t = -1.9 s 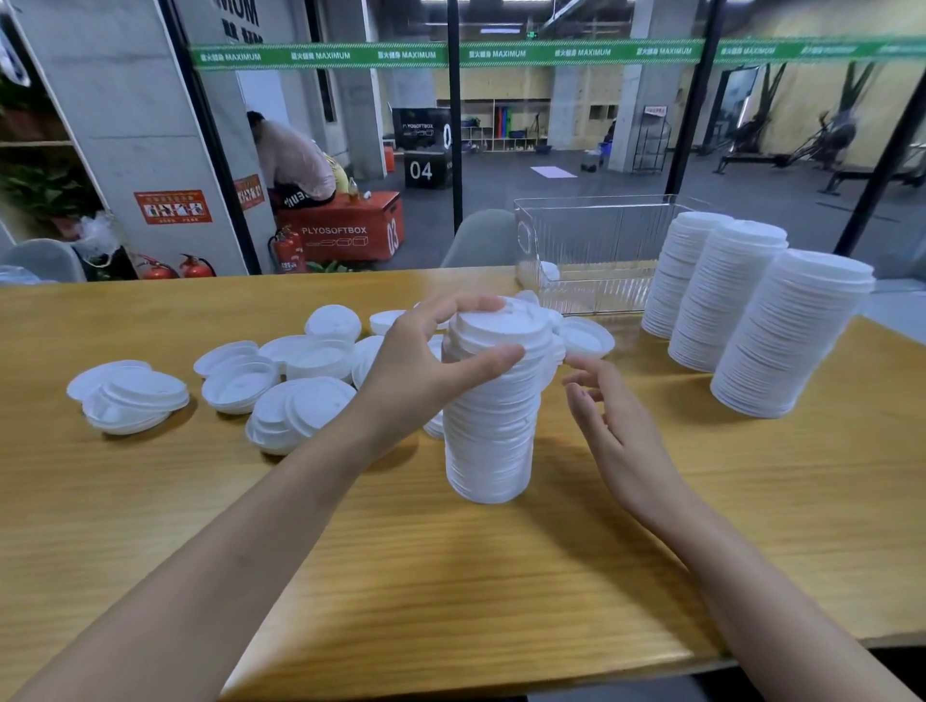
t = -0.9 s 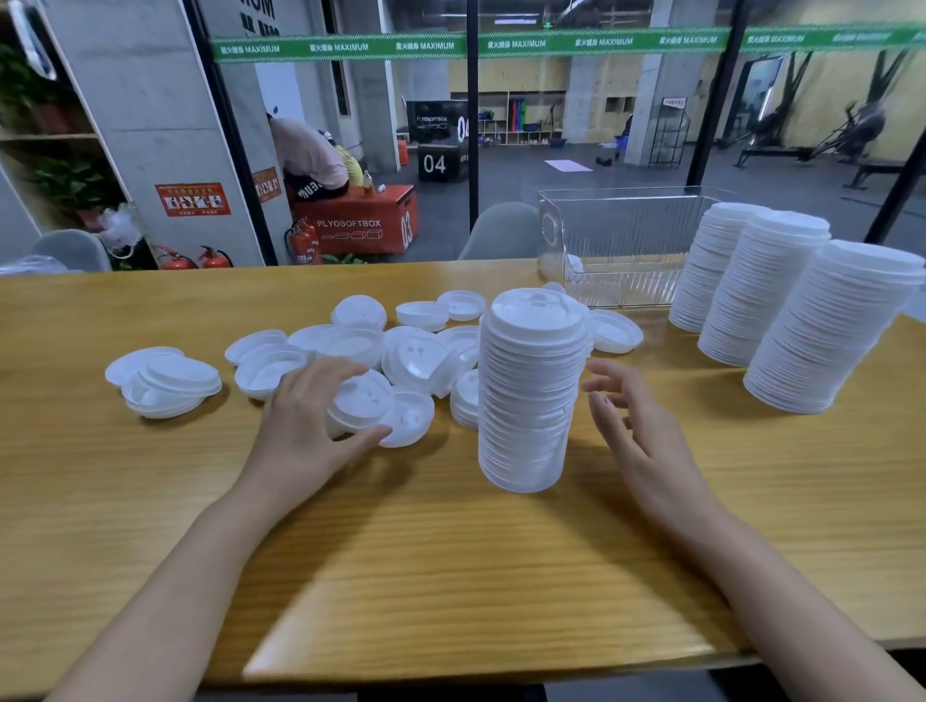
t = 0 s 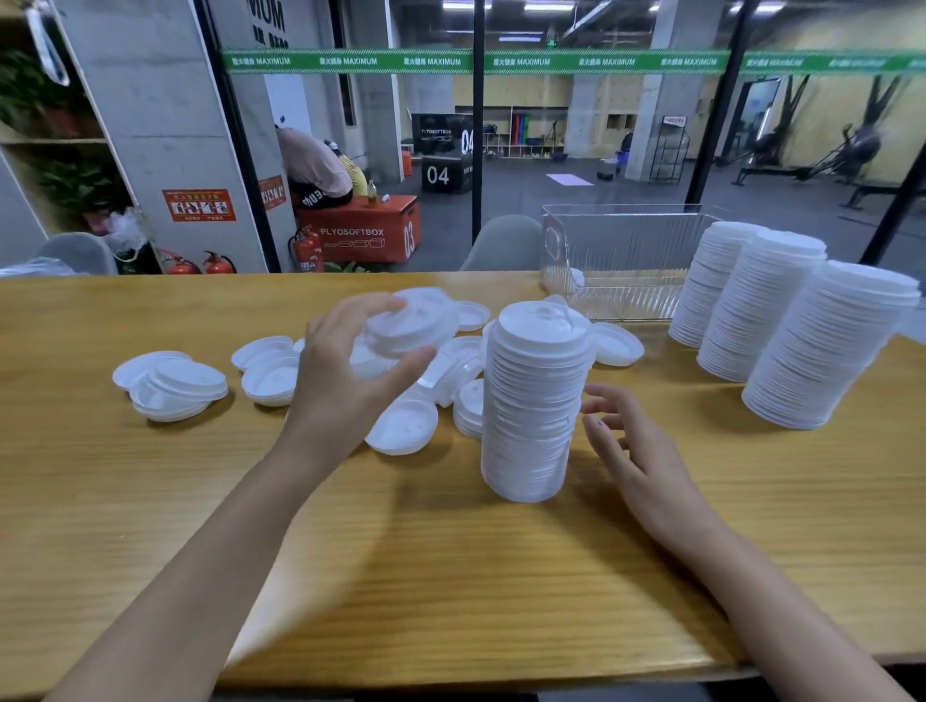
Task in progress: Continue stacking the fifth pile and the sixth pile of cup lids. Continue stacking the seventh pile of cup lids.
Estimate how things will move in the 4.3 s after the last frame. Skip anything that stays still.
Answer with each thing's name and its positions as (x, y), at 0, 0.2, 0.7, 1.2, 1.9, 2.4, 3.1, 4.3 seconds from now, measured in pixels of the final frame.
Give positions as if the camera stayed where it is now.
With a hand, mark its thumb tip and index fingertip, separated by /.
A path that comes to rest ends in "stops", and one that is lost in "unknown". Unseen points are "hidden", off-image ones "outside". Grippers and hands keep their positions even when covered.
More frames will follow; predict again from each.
tall stack of white lids: (532, 405) (532, 405) (532, 405) (532, 405) (612, 401) (712, 351) (681, 328) (643, 295)
white cup lid: (411, 320) (521, 295) (548, 323) (544, 322) (632, 321) (735, 282) (700, 267) (659, 240)
short stack of white lids: (470, 408) (470, 408) (470, 408) (470, 408) (470, 408) (470, 408) (470, 408) (505, 394)
left hand: (430, 350)/(412, 303) (541, 326)/(523, 280) (563, 360)/(557, 306) (529, 379)/(498, 312) (588, 484)/(557, 412) (690, 417)/(659, 362) (605, 365)/(602, 350) (452, 412)/(445, 392)
right hand: (588, 421)/(576, 392) (591, 422)/(581, 391) (591, 422)/(578, 392) (574, 443)/(579, 388) (589, 492)/(634, 410) (686, 426)/(746, 349) (655, 387)/(735, 329) (494, 385)/(508, 342)

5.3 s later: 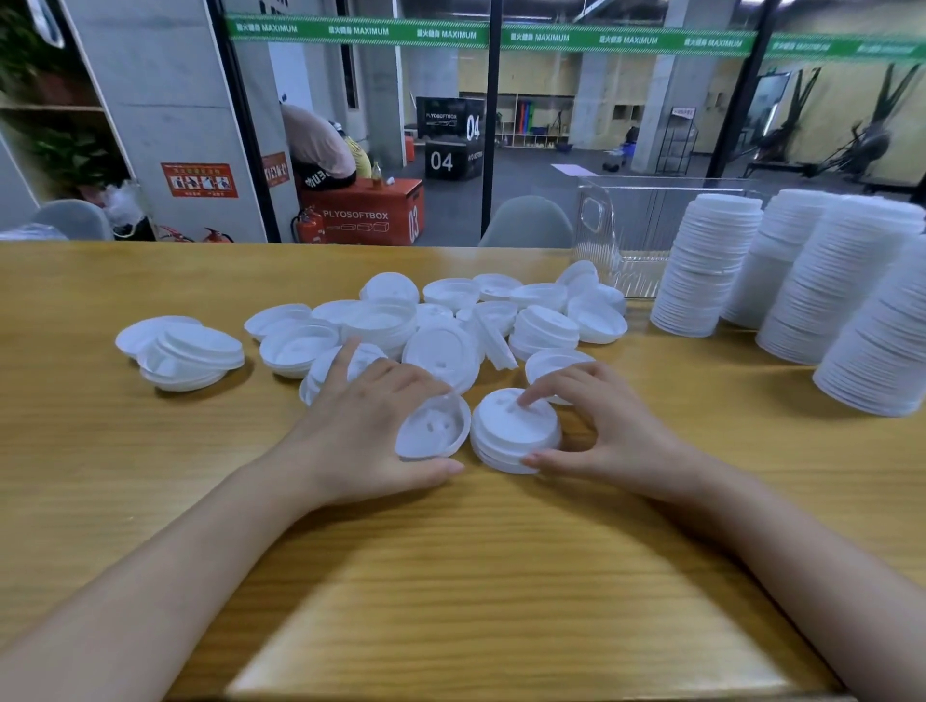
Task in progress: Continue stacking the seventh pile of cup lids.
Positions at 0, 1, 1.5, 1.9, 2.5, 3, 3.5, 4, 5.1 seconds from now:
white cup lid: (433, 426) (531, 401) (525, 403) (525, 413) (512, 418) (512, 418) hidden hidden hidden
white cup lid: (557, 371) (557, 371) (557, 371) (557, 371) (591, 390) (519, 398) (509, 416) (502, 418) (487, 404)
left hand: (461, 465)/(456, 383) (542, 456)/(511, 373) (532, 453)/(510, 380) (533, 471)/(511, 387) (496, 469)/(505, 412) (504, 485)/(476, 367) (498, 481)/(472, 355) (506, 483)/(508, 391) (492, 463)/(482, 368)
right hand: (526, 457)/(517, 404) (574, 372)/(540, 367) (572, 373)/(540, 366) (572, 375)/(574, 339) (591, 432)/(579, 336) (518, 439)/(524, 340) (508, 463)/(502, 361) (538, 416)/(517, 386) (549, 323)/(553, 295)

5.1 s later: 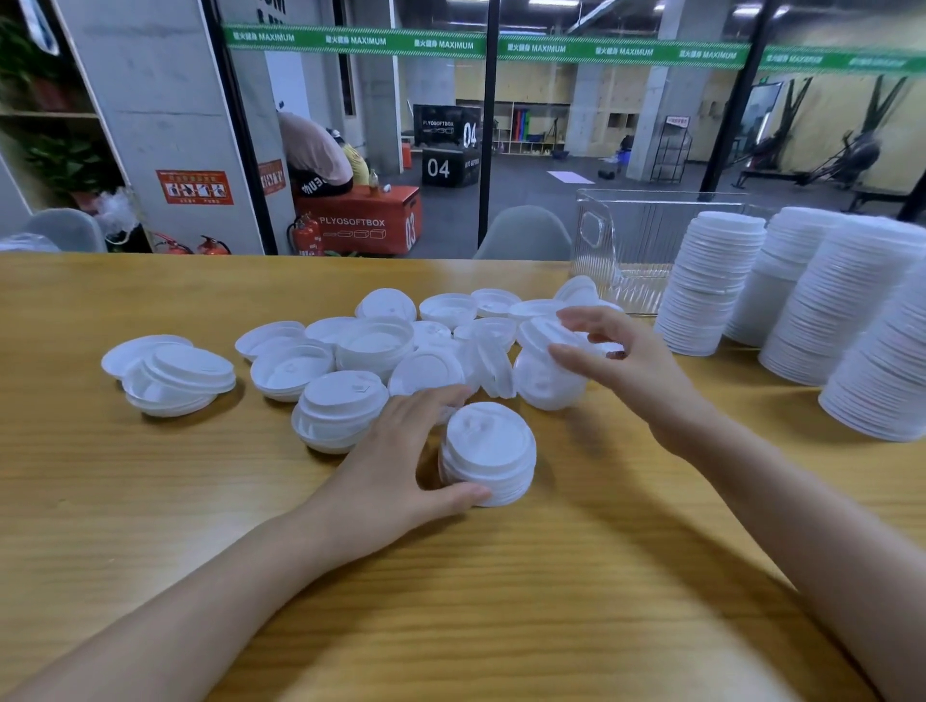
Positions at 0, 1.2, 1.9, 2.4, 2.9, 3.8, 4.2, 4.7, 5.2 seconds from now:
white cup lid: (554, 337) (489, 430) (489, 432) hidden hidden hidden hidden hidden hidden
white cup lid: (548, 376) (553, 377) (542, 365) (490, 424) (490, 426) (490, 426) hidden hidden hidden
white cup lid: hidden hidden hidden (548, 368) (548, 368) (563, 360) (506, 386) (488, 419) (490, 423)
left hand: (493, 498)/(483, 397) (481, 475)/(492, 433) (453, 431)/(458, 379) (439, 433)/(466, 403) (447, 450)/(474, 430) (455, 459)/(475, 430) (442, 435)/(446, 367) (445, 444)/(467, 417) (449, 453)/(470, 426)
right hand: (551, 349)/(555, 318) (554, 403)/(559, 358) (549, 389)/(540, 352) (503, 462)/(488, 411) (539, 385)/(530, 362) (568, 364)/(575, 359) (531, 408)/(526, 381) (512, 451)/(503, 411) (555, 405)/(561, 364)

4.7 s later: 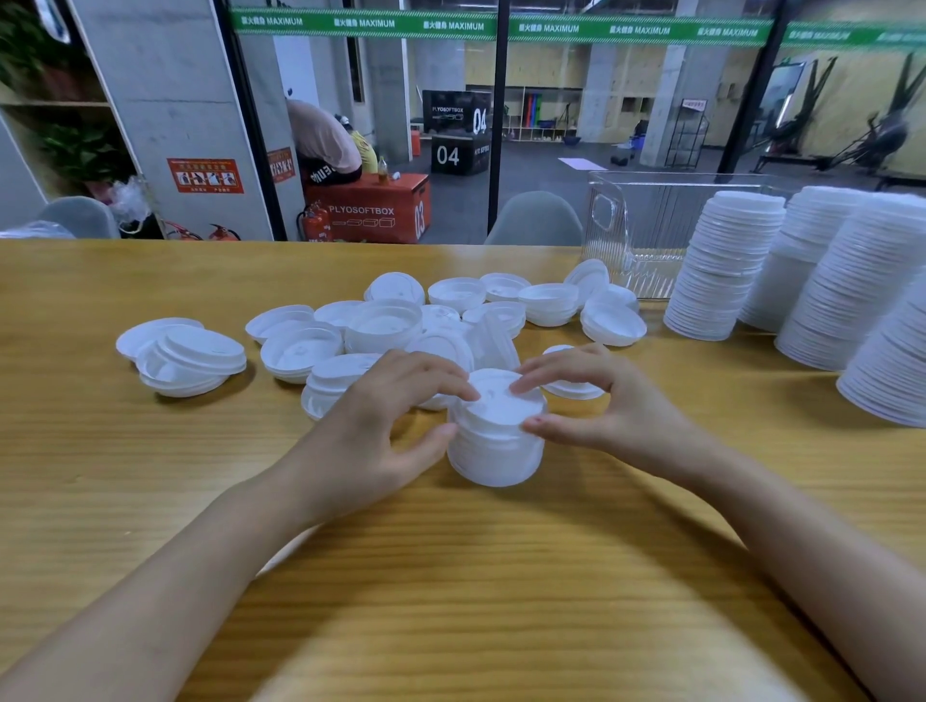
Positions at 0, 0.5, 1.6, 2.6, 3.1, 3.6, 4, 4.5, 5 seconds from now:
white cup lid: (573, 375) (571, 370) (504, 387) (499, 402) (499, 400) (499, 400) hidden hidden hidden
white cup lid: (343, 372) (343, 372) (343, 372) (333, 372) (347, 370) (359, 338) (495, 380) (500, 395) (501, 396)
left hand: (454, 423)/(476, 397) (458, 432)/(479, 405) (438, 403)/(457, 347) (359, 379)/(354, 336) (367, 394)/(344, 348) (384, 370)/(357, 331) (501, 428)/(489, 372) (508, 452)/(494, 386) (391, 407)/(364, 354)
right hand: (521, 431)/(512, 391) (565, 387)/(572, 347) (520, 432)/(499, 382) (506, 489)/(503, 365) (519, 464)/(522, 354) (547, 439)/(543, 346) (567, 446)/(566, 351) (557, 451)/(531, 402) (557, 450)/(540, 386)

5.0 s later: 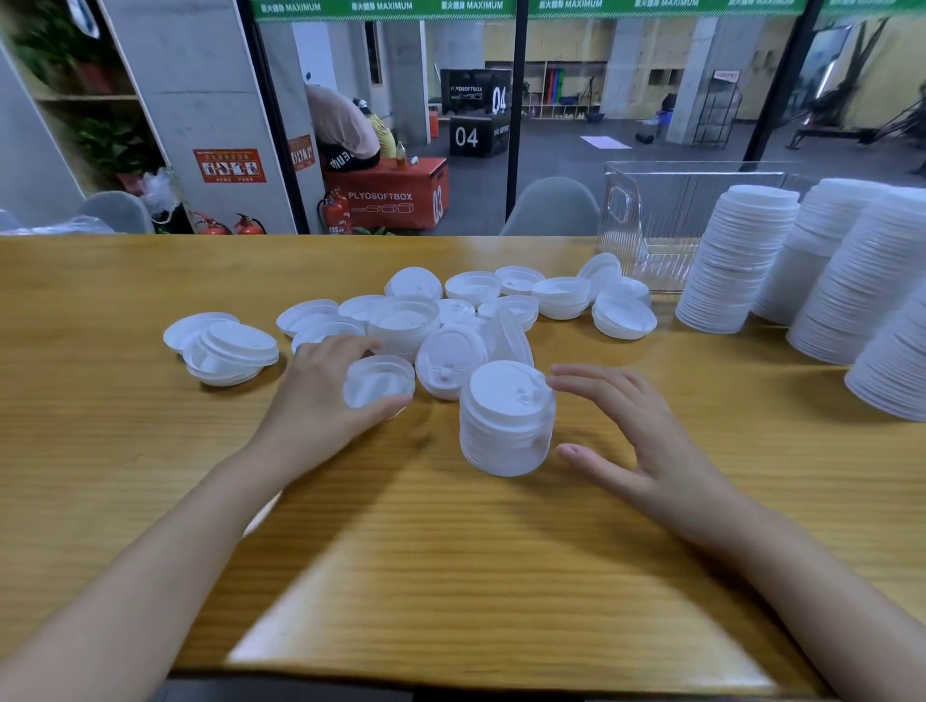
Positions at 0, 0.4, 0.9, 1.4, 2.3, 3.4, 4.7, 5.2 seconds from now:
short stack of white lids: (506, 423) (506, 423) (506, 423) (506, 423) (506, 423) (506, 423) (434, 410) (434, 412)
white cup lid: (378, 384) (384, 376) (426, 341) (511, 384) (511, 387) hidden hidden hidden
white cup lid: hidden hidden (398, 401) (398, 401) (404, 396) (511, 375) (434, 377) (434, 380)
white cup lid: (511, 337) (511, 337) (511, 337) (511, 337) (511, 337) (511, 337) (511, 337) (531, 345)
left hand: (410, 399)/(385, 348) (418, 395)/(394, 340) (451, 387)/(403, 319) (528, 430)/(497, 355) (450, 420)/(410, 351) (525, 426)/(497, 348) (440, 427)/(421, 337) (417, 408)/(413, 343)
right hand: (560, 440)/(546, 381) (564, 438)/(549, 378) (564, 439)/(550, 375) (570, 431)/(563, 367) (567, 439)/(557, 377) (566, 437)/(557, 375) (495, 427)/(501, 377) (543, 340)/(547, 333)

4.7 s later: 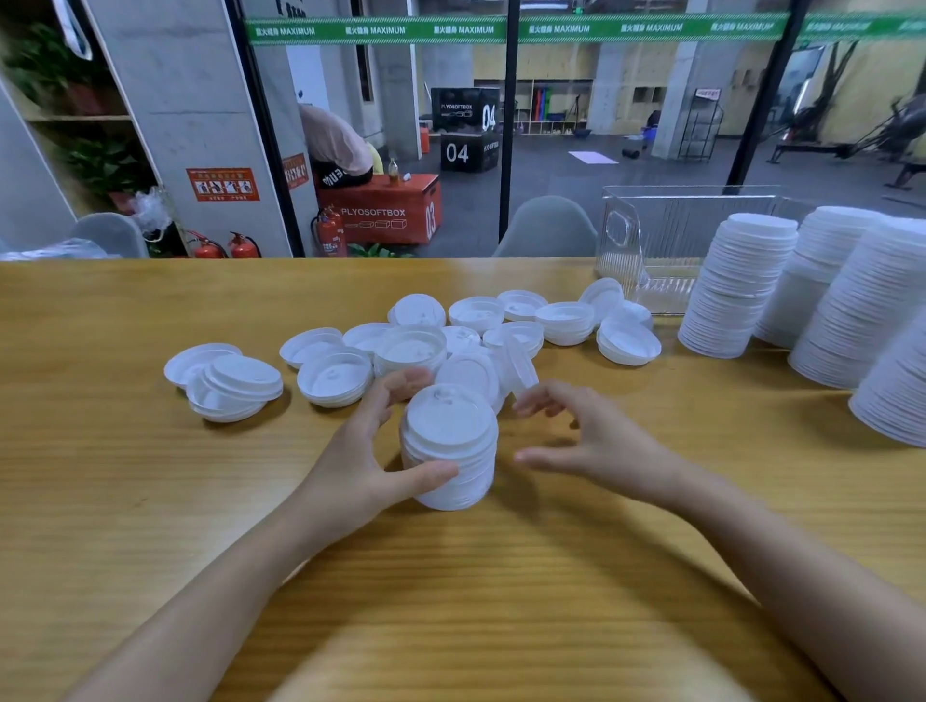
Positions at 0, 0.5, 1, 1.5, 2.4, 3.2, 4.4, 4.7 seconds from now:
white cup lid: (518, 368) (541, 377) (546, 400) (479, 378) (448, 410) (448, 410) hidden hidden
white cup lid: (467, 376) (467, 376) (467, 376) (467, 376) (467, 376) (467, 376) (438, 406) (439, 410)
left hand: (459, 472)/(435, 376) (435, 453)/(427, 383) (425, 446)/(427, 396) (399, 427)/(405, 377) (413, 438)/(426, 413) (416, 439)/(428, 410) (405, 434)/(415, 396) (403, 433)/(416, 407)
right hand: (510, 464)/(513, 411) (554, 373)/(556, 365) (541, 420)/(547, 371) (491, 418)/(482, 366) (499, 364)/(505, 336) (529, 401)/(541, 347) (460, 441)/(441, 400) (455, 444)/(436, 399)

